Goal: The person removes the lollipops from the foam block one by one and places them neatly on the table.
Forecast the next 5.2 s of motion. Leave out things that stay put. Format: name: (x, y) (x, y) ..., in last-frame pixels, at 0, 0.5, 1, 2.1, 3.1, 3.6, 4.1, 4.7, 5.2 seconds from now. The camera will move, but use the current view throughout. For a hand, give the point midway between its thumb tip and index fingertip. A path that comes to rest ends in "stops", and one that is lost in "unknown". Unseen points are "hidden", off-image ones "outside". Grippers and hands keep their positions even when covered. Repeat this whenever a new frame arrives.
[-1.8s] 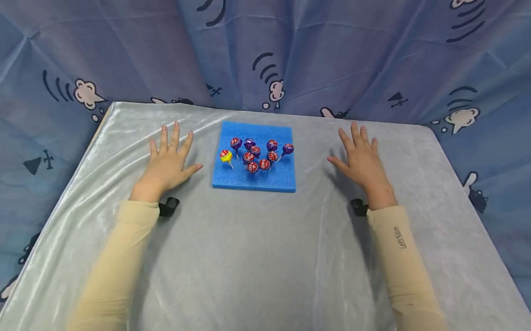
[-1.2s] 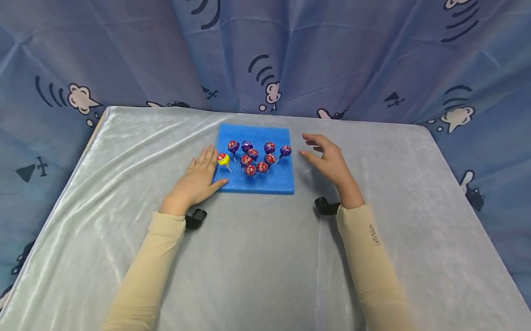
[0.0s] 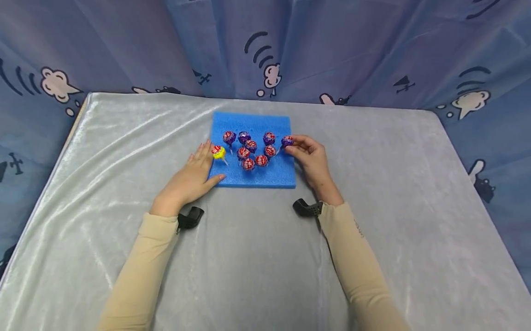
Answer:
purple lollipop: (287, 143) (288, 142) (289, 141) (298, 136) (305, 144) stops
right hand: (296, 144) (298, 144) (298, 142) (308, 136) (316, 143) stops

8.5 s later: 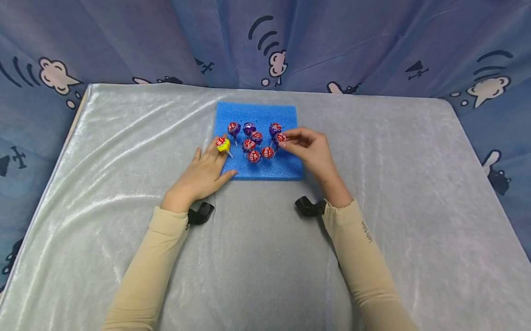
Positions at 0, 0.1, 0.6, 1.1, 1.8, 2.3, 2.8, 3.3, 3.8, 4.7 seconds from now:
purple lollipop: (280, 139) (281, 139) (284, 136) (291, 132) (313, 126) (324, 126) (323, 135) stops
right hand: (290, 140) (291, 140) (294, 138) (300, 134) (323, 126) (335, 126) (334, 134) (331, 135) (329, 135) (333, 139)

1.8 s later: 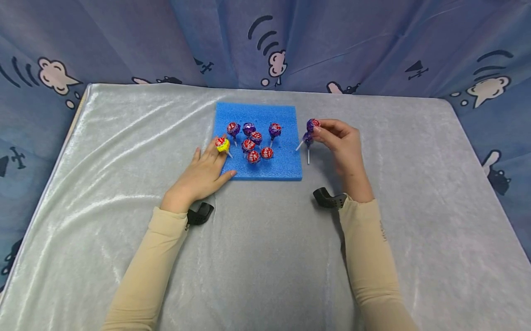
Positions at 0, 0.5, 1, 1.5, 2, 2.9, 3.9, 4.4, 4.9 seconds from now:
purple lollipop: (313, 126) (324, 126) (323, 135) stops
right hand: (323, 126) (335, 127) (334, 134) (331, 135) (329, 135) (332, 139) (332, 132) (312, 132) (293, 136)

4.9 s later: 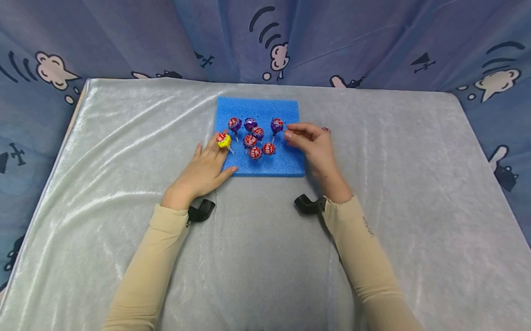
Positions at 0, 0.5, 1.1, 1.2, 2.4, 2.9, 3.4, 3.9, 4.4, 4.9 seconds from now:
purple lollipop: (277, 125) (277, 125) (276, 126) (277, 126) (285, 122) (294, 123) (326, 118) (342, 121) (339, 133) (338, 136)
right hand: (296, 131) (292, 128) (286, 129) (286, 129) (294, 125) (304, 122) (335, 118) (352, 121) (349, 131) (348, 133)

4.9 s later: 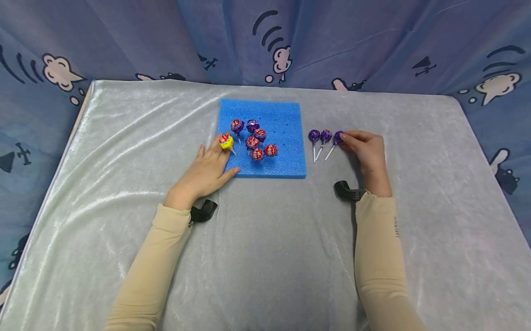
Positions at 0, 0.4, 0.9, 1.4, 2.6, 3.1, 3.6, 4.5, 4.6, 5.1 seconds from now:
purple lollipop: (270, 150) (270, 150) (270, 150) (270, 150) (270, 150) (270, 150) (271, 150) (276, 145) (277, 144) (284, 139)
right hand: (349, 135) (348, 135) (349, 136) (351, 134) (316, 130) (292, 143) (281, 151) (284, 146) (285, 145) (293, 140)

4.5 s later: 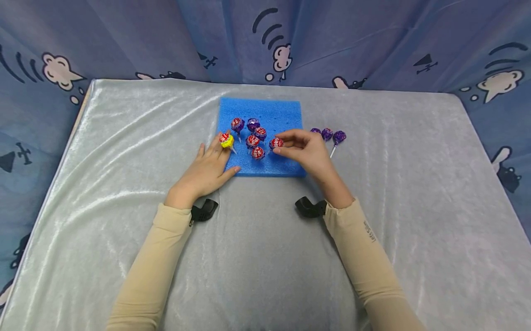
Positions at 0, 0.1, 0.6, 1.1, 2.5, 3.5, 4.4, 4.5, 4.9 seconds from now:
purple lollipop: (276, 143) (277, 143) (284, 138) (299, 134) (344, 128) (357, 139) (350, 140) stops
right hand: (284, 145) (285, 144) (293, 139) (308, 134) (352, 125) (368, 137) stops

